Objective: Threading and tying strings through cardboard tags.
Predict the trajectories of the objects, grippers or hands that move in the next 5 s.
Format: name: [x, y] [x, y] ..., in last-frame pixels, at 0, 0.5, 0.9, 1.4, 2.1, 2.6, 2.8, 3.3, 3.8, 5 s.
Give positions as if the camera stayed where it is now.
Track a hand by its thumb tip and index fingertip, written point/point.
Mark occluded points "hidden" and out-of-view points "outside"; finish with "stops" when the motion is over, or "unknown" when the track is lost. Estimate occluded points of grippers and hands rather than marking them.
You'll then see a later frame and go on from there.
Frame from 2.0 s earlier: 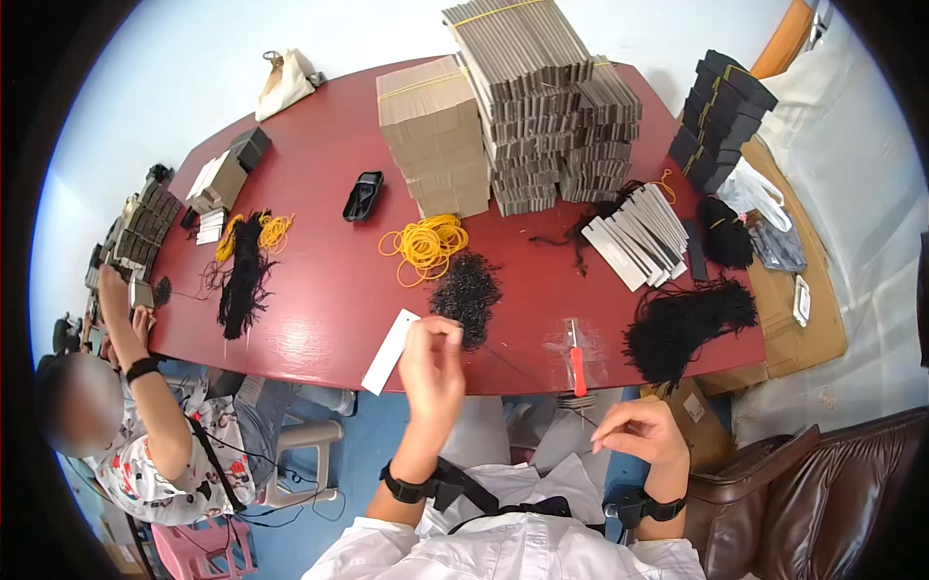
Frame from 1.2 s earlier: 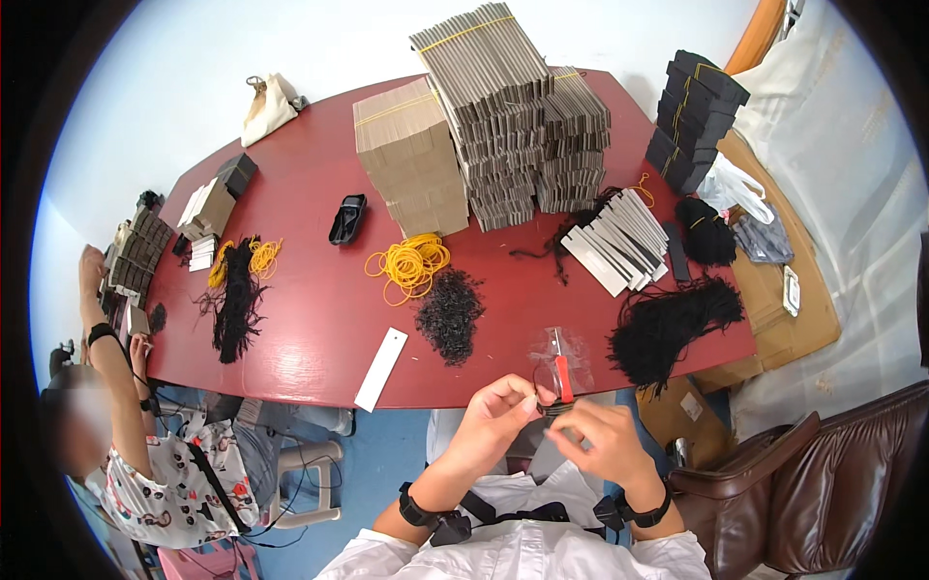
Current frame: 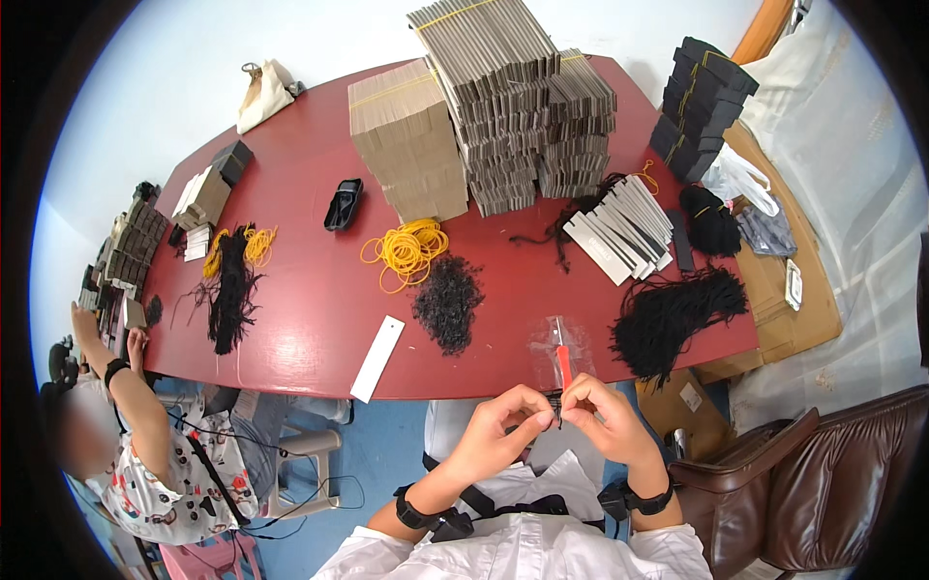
black string: [559, 418] [560, 421] [561, 432] [559, 440] [557, 421] [550, 413] [548, 401] [543, 423] [540, 423] [532, 412]
left hand: [546, 417]/[548, 413] [550, 420]/[553, 416] [552, 424]/[556, 422] [556, 433]/[555, 436] [550, 420]/[548, 422] [532, 412]/[527, 411] [541, 411]/[544, 396] [551, 431]/[551, 428] [546, 431]/[548, 428] [540, 414]/[540, 405]

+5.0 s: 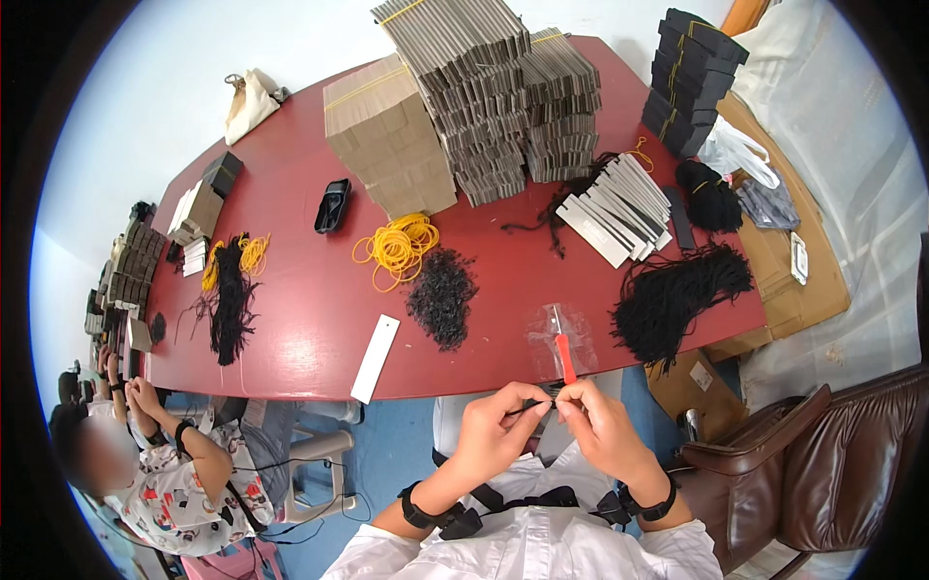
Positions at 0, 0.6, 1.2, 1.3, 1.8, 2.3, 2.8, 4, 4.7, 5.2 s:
black string: [533, 405] [540, 398] [547, 396] [549, 398] [545, 406] [539, 411] [549, 427] [561, 430] [567, 432] [586, 414]
left hand: [541, 407]/[540, 397] [539, 400]/[545, 402] [541, 399]/[546, 397] [546, 398]/[550, 395] [545, 409]/[549, 401] [547, 413]/[546, 405] [538, 426]/[534, 418] [515, 400]/[524, 399] [512, 387]/[518, 375] [551, 407]/[557, 399]
right hand: [563, 407]/[564, 400] [564, 410]/[558, 397] [566, 408]/[560, 388] [568, 408]/[565, 389] [569, 411]/[568, 398] [555, 417]/[557, 397] [568, 431]/[572, 425] [597, 447]/[600, 439] [604, 453]/[605, 447] [606, 420]/[606, 416]

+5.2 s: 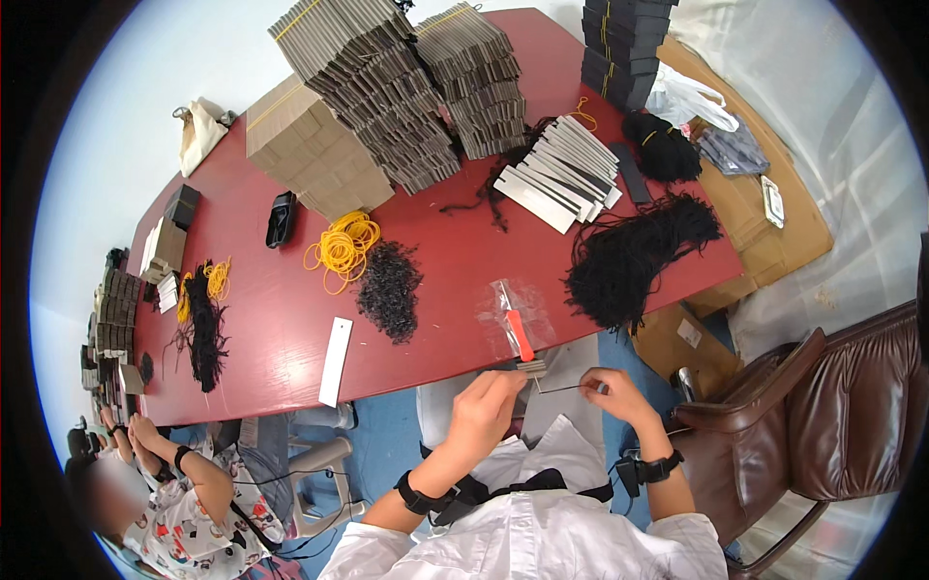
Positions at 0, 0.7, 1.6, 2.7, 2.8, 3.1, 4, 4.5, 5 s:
black string: [559, 389] [548, 394] [540, 396] [540, 396] [539, 396] [543, 396] [562, 407] [557, 403] hidden
cardboard tag: [533, 368] [522, 367] [561, 399] [544, 393] [544, 393] [549, 395] [553, 413] [560, 415] [564, 439]
left hand: [516, 387]/[520, 378] [515, 385]/[522, 378] [533, 411]/[532, 405] [529, 396]/[528, 386] [529, 396]/[528, 386] [533, 398]/[529, 391] [542, 421]/[542, 414] [545, 425]/[547, 419] [546, 440]/[554, 424]
right hand: [584, 392]/[584, 388] [561, 406]/[562, 400] [561, 412]/[560, 409] [548, 407]/[554, 402] [549, 407]/[554, 403] [556, 411]/[560, 405] [574, 415]/[572, 415] [563, 412]/[566, 410] [534, 453]/[527, 419]

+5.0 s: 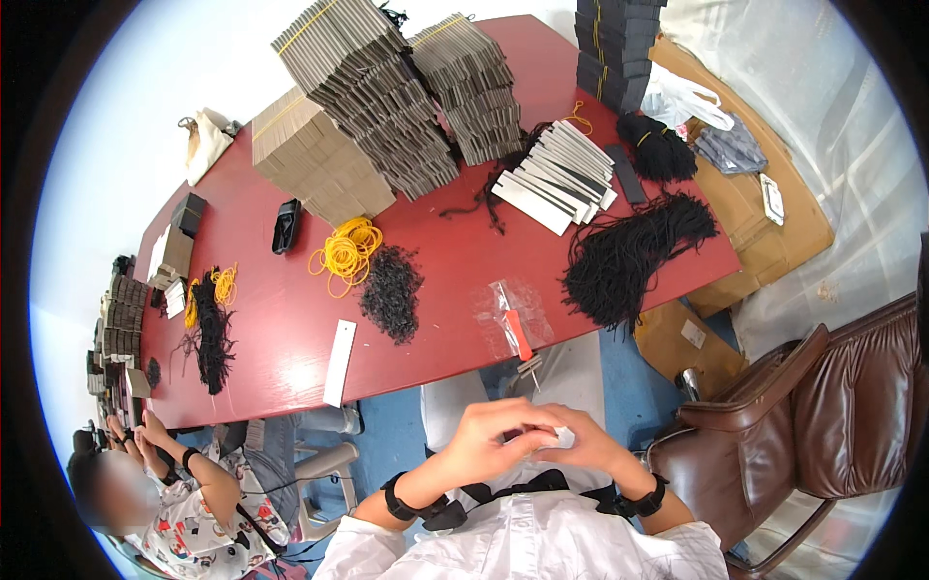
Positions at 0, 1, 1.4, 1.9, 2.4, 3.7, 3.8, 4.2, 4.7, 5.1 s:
cardboard tag: [563, 436] [508, 204] [484, 198] [512, 213] stops
left hand: [545, 437]/[552, 421] [458, 235]/[456, 219] [399, 259]/[391, 234] [422, 308]/[417, 300] [419, 290]/[413, 285] [446, 317]/[441, 312] [447, 319]/[444, 314] [456, 325]/[456, 315] [466, 329]/[459, 310] [472, 332]/[462, 312]
right hand: [534, 451]/[528, 418] [539, 214]/[547, 208] [522, 208]/[526, 196] [553, 205]/[563, 190] [563, 273]/[566, 269] [558, 265]/[560, 258] [563, 268]/[565, 260] [496, 318]/[496, 308] [483, 325]/[474, 307] [486, 325]/[476, 307]

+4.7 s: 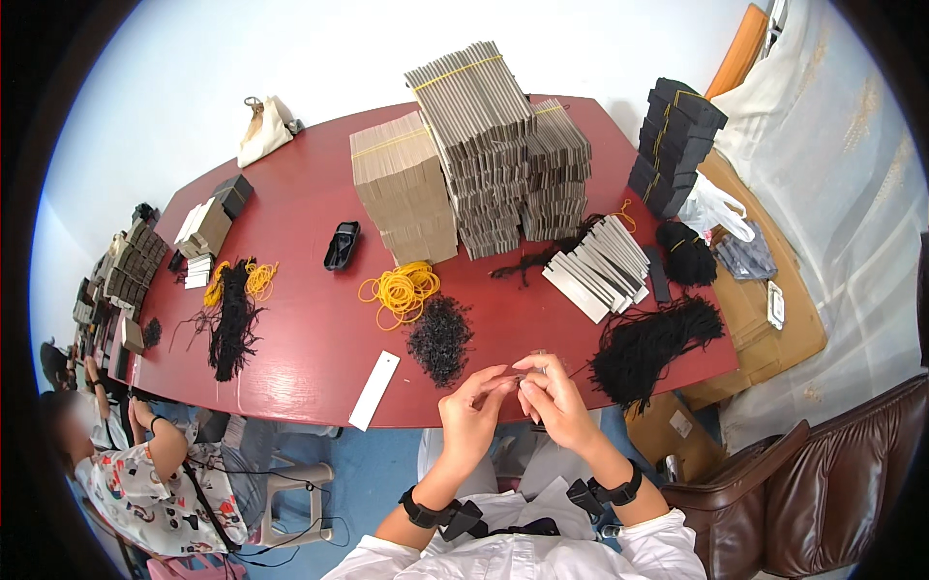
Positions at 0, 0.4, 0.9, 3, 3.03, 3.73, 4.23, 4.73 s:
black string: [569, 374] [566, 374] [525, 382] [486, 401] [480, 396] [514, 408] [518, 427] [527, 433]
left hand: [504, 385]/[501, 367] [510, 389]/[504, 370] [511, 392]/[513, 374] [442, 362]/[439, 363] [427, 356]/[424, 357] [492, 404]/[493, 402] [509, 435]/[508, 431] [521, 433]/[520, 430]
right hand: [524, 385]/[519, 368] [527, 385]/[519, 368] [530, 384]/[529, 383] [542, 438]/[532, 427] [543, 449]/[531, 441] [533, 445]/[543, 438] [534, 445]/[529, 425] [530, 443]/[534, 438]

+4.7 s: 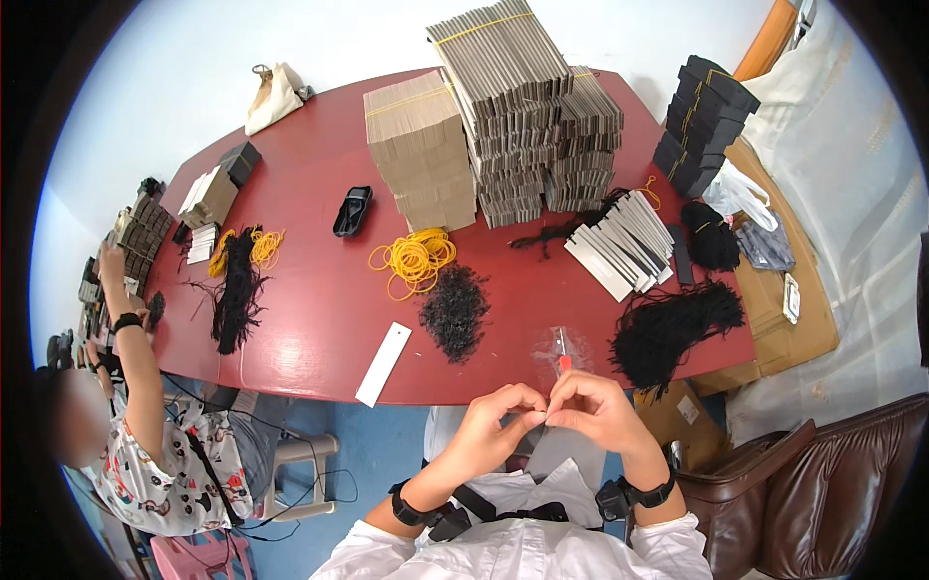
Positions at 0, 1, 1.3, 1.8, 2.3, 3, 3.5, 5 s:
black string: [546, 415] [553, 444] [551, 443] [560, 430] [556, 408] [548, 420] [537, 426] [537, 432]
left hand: [539, 414]/[538, 411] [557, 434]/[558, 438] [557, 431]/[558, 436] [551, 427]/[550, 429] [534, 409]/[533, 409] [558, 432]/[556, 427] [549, 435]/[544, 432] [549, 441]/[549, 436]
right hand: [549, 427]/[553, 421] [559, 435]/[561, 425] [563, 434]/[563, 424] [560, 429]/[565, 421] [572, 408]/[578, 404] [563, 422]/[565, 420] [556, 426]/[561, 424] [554, 433]/[559, 422]

